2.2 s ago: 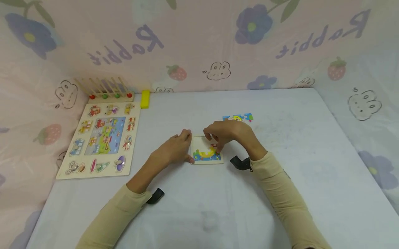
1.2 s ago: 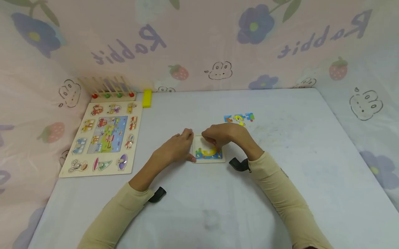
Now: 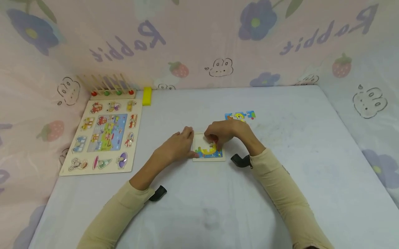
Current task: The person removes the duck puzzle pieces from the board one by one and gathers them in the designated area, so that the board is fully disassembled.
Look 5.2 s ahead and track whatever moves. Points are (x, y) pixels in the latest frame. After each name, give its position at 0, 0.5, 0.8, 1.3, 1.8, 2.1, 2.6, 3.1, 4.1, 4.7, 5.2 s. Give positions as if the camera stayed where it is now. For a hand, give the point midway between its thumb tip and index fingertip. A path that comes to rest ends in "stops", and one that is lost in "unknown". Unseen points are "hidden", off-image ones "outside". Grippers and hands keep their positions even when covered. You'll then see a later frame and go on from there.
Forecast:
yellow and pink jigsaw piece: (215, 145) (215, 145) (215, 145) (215, 144) (219, 135) (235, 123) (254, 123) stops
right hand: (219, 148) (219, 149) (220, 147) (219, 148) (223, 135) (238, 121) (255, 121) (255, 125) (257, 124) (255, 124) (247, 122)

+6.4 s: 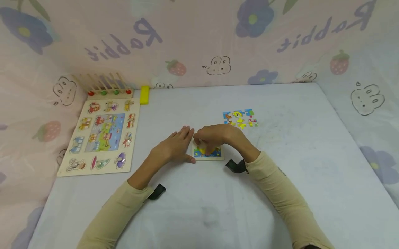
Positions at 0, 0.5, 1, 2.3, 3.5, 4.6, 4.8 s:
blue and green corner jigsaw piece: (198, 152) (197, 152) (198, 152) (197, 152) (229, 133) stops
right hand: (204, 151) (204, 150) (203, 149) (197, 149) (233, 129) (231, 135) (232, 135)

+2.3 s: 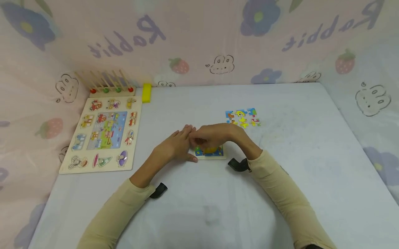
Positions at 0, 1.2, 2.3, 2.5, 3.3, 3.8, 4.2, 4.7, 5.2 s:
blue and green corner jigsaw piece: (199, 151) (232, 132) (231, 132) (231, 132) (231, 133) hidden hidden hidden hidden
right hand: (199, 148) (236, 128) (234, 134) (234, 135) (234, 135) (217, 147) (218, 151) (218, 150) (216, 153)

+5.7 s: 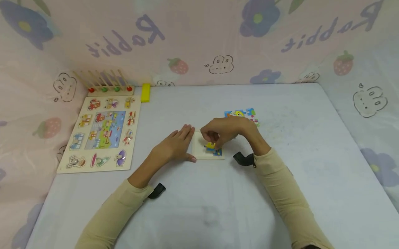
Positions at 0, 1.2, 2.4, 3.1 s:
yellow and blue edge jigsaw piece: (210, 147) (243, 133) hidden hidden
right hand: (217, 147) (251, 131) (220, 150) (219, 149)

